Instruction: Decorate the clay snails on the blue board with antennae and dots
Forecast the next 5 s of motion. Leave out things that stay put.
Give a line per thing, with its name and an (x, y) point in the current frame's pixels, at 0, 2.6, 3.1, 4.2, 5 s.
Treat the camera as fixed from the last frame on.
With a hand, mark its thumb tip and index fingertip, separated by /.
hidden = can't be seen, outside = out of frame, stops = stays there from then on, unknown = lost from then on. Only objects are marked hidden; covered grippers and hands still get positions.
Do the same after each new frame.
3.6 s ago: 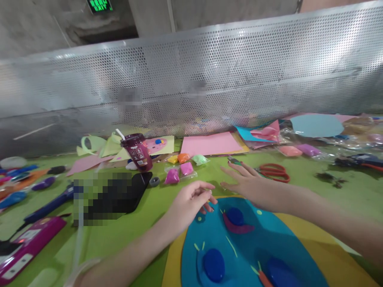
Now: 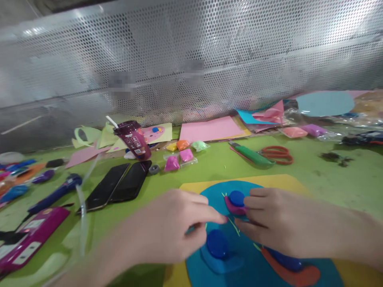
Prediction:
left hand: (198, 223)/(227, 226) (226, 244)/(242, 238) (220, 241)/(239, 233) (225, 244)/(240, 230) (227, 240)/(240, 223)

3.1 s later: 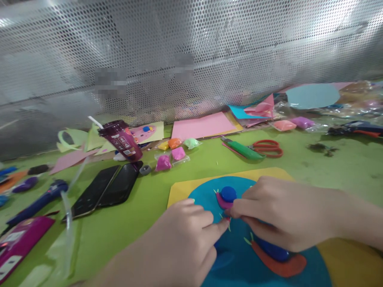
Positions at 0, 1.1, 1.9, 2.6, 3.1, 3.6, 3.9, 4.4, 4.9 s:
pink clay sculpting tool: (235, 152) (235, 152) (235, 152) (235, 152) (235, 152) (233, 152) (231, 151) (230, 151) (241, 162)
left hand: (212, 238)/(230, 228) (216, 241)/(232, 225) (219, 236)/(232, 218) (204, 213)/(221, 205) (211, 220)/(225, 216) (212, 217)/(222, 213) (214, 224)/(225, 216) (215, 221)/(223, 219) (215, 233)/(228, 223)
right hand: (246, 217)/(243, 221) (246, 217)/(247, 223) (244, 205)/(234, 206) unknown

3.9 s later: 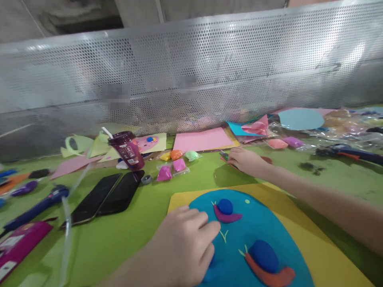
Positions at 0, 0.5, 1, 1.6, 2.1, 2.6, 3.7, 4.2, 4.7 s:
pink clay sculpting tool: (228, 165) (227, 165) (235, 175) (230, 205) (240, 179) (237, 200) (234, 210) stops
left hand: (210, 234)/(221, 228) (211, 232)/(219, 231) (211, 245)/(224, 236) stops
right hand: (229, 160)/(230, 164) (230, 168)/(232, 169) (230, 180)/(232, 180) (227, 215)/(230, 211) (236, 180)/(222, 174) (224, 201)/(231, 222) (229, 210)/(238, 225) stops

